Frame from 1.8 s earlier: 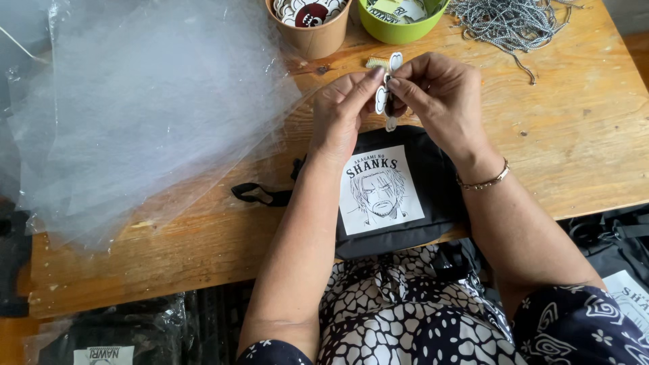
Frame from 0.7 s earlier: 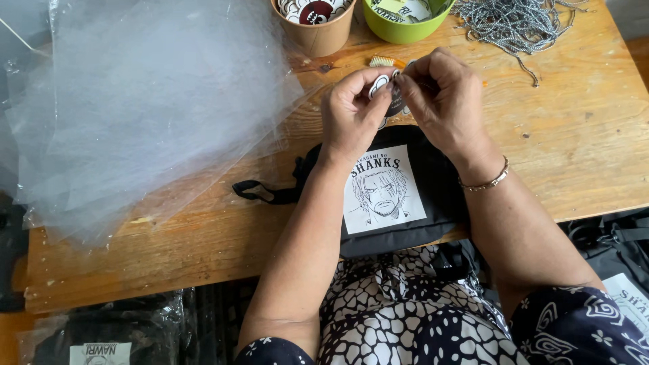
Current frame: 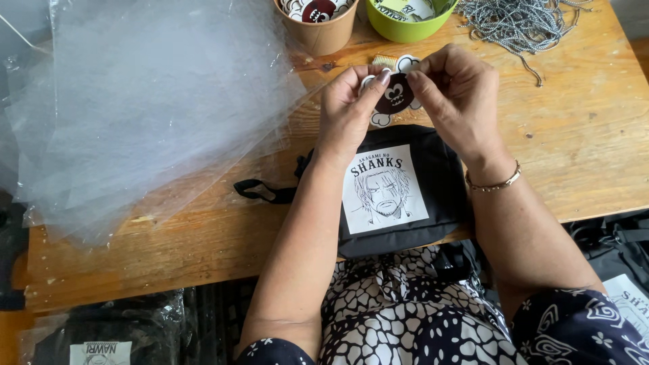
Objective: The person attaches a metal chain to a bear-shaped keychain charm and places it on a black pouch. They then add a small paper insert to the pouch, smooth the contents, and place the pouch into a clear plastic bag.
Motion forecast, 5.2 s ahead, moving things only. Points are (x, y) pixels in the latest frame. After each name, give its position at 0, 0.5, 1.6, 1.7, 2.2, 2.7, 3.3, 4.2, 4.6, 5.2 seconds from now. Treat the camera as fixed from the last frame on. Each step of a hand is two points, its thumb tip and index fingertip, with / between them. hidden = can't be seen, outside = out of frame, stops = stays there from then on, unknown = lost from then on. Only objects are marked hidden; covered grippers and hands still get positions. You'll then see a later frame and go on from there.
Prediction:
skull-and-crossbones charm tag: (393, 93) (392, 102) (397, 107) (397, 108) (395, 111) (390, 114) (378, 117) (403, 128) (411, 135) (510, 195)
metal ball chain: hidden hidden (421, 115) (421, 116) (416, 116) (407, 124) (396, 133) (375, 80) (399, 89) (518, 134)
left hand: (386, 76)/(389, 70) (392, 81)/(394, 82) (390, 80)/(398, 68) (387, 75)/(403, 83) (393, 80)/(401, 85) (379, 72)/(389, 78) (350, 70)/(352, 76) (355, 61)/(376, 73) (388, 77)/(387, 86) (427, 145)/(405, 130)
right hand: (409, 70)/(419, 79) (406, 84)/(408, 89) (400, 78)/(402, 81) (399, 81)/(401, 83) (400, 79)/(403, 80) (397, 82)/(399, 76) (388, 139)/(381, 128) (394, 90)/(389, 84) (390, 94)/(391, 97) (502, 124)/(507, 131)

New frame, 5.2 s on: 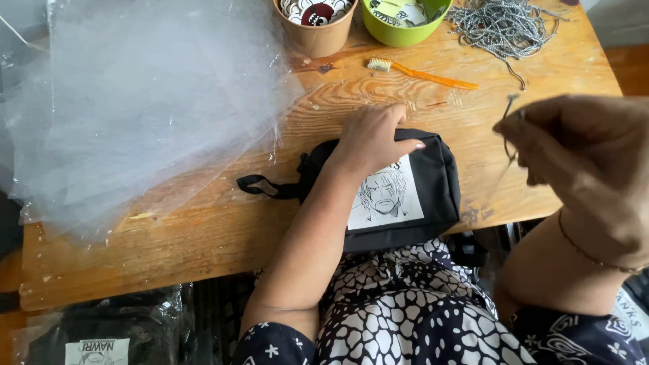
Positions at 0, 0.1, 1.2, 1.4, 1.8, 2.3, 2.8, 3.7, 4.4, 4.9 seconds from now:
skull-and-crossbones charm tag: (499, 188) (497, 208) (401, 176) (401, 176) (401, 175) (400, 175) (401, 172) (392, 148) stops
metal ball chain: (506, 132) (492, 146) (378, 135) (379, 134) (378, 136) (380, 135) (381, 129) (380, 120) stops
black pouch with Shanks print: (387, 192) (386, 191) (369, 180) (370, 180) (367, 181) (368, 180) (364, 178) stops
left hand: (421, 144)/(400, 130) (415, 141)/(397, 131) (392, 108)/(388, 116) (397, 110)/(390, 115) (395, 113)/(398, 114) (387, 109)/(388, 114) (370, 105)/(373, 107) (376, 101)/(371, 98) (375, 105)/(371, 102) (375, 108)/(371, 107)
right hand: (492, 123)/(496, 129) (485, 148)/(487, 148) (375, 143)/(380, 152) (375, 143)/(379, 150) (375, 146)/(377, 150) (376, 146)/(378, 150) (378, 140)/(380, 145) (378, 105)/(379, 106) stops

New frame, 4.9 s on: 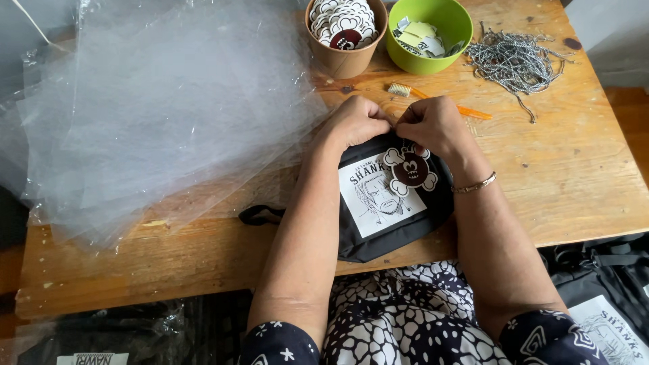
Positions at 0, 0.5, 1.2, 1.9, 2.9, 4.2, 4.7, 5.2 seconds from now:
metal ball chain: (402, 142) (402, 143) (404, 143) (404, 144) (403, 144) (391, 128) stops

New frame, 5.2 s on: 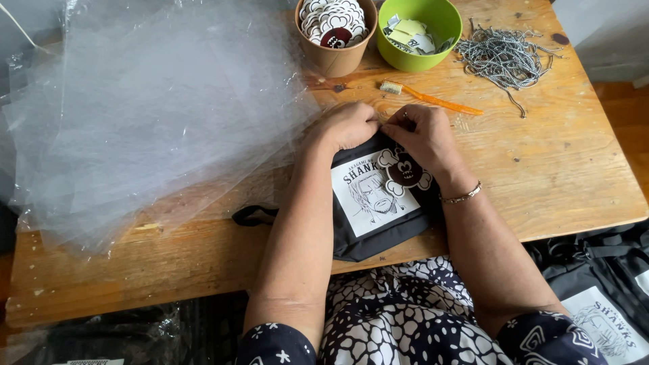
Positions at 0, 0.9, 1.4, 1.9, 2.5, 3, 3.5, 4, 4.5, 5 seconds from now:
skull-and-crossbones charm tag: (405, 170) (394, 161) (397, 160) (400, 153) stops
metal ball chain: (383, 127) (385, 129) (385, 123) (386, 121) (387, 121) (392, 117) (389, 114) (390, 116) (389, 114) (399, 112)
left hand: (377, 125)/(377, 131) (373, 111)/(373, 122) (378, 109)/(376, 121) (383, 105)/(382, 117) (385, 105)/(388, 116) (387, 110)/(390, 120) (386, 104)/(388, 118) (389, 107)/(390, 118) (389, 106)/(393, 117) (393, 117)/(394, 109)
right hand: (389, 130)/(391, 125) (400, 131)/(397, 125) (397, 128)/(399, 116) (399, 133)/(400, 122) (399, 124)/(401, 119) (399, 112)/(395, 113) (386, 115)/(386, 113) (393, 111)/(391, 112) stops

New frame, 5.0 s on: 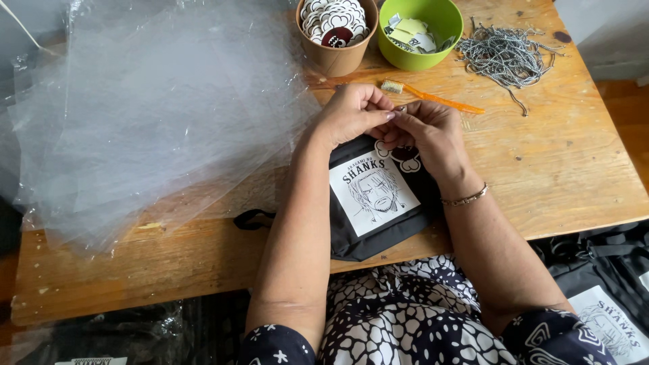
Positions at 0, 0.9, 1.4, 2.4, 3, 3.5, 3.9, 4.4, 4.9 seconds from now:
metal ball chain: (400, 111) (402, 107) (401, 107) (405, 105) (403, 105) (405, 107) (398, 117) (391, 116) (387, 119)
left hand: (393, 116)/(394, 108) (395, 114)/(390, 112) (397, 112)/(393, 111) (393, 109)/(388, 115) (397, 112)/(391, 113) (403, 111)/(394, 109) (401, 127)/(396, 118) (391, 109)/(387, 105) (394, 107)/(381, 98)
right hand: (392, 114)/(392, 118) (401, 110)/(395, 112) (401, 111)/(396, 115) (405, 108)/(400, 111) (402, 107)/(393, 108) (403, 110)/(399, 113) (396, 122)/(401, 119) (397, 113)/(397, 111) (395, 116)/(397, 113)

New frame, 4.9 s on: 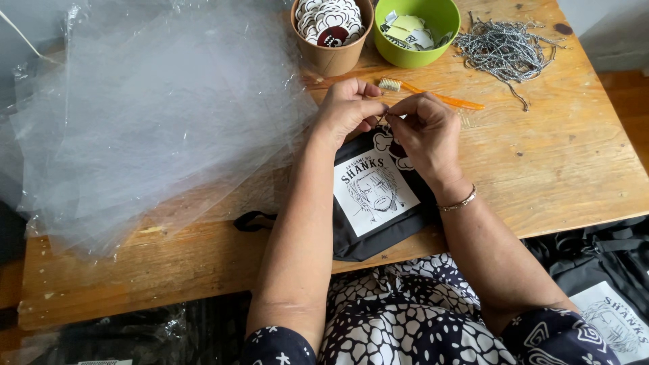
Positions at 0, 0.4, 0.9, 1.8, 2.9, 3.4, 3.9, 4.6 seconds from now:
left hand: (390, 106)/(378, 97) (374, 108)/(368, 96) (389, 111)/(386, 97) (389, 117)/(386, 118) (390, 128)/(391, 118) (391, 122)/(388, 117) (392, 125)/(386, 121) (382, 120)/(389, 109)
right hand: (392, 115)/(393, 112) (384, 131)/(385, 128) (386, 118)/(392, 116) (388, 119)/(393, 114) (393, 120)/(398, 117) (394, 119)/(398, 117) (394, 121)/(398, 118) (397, 118)/(396, 112)

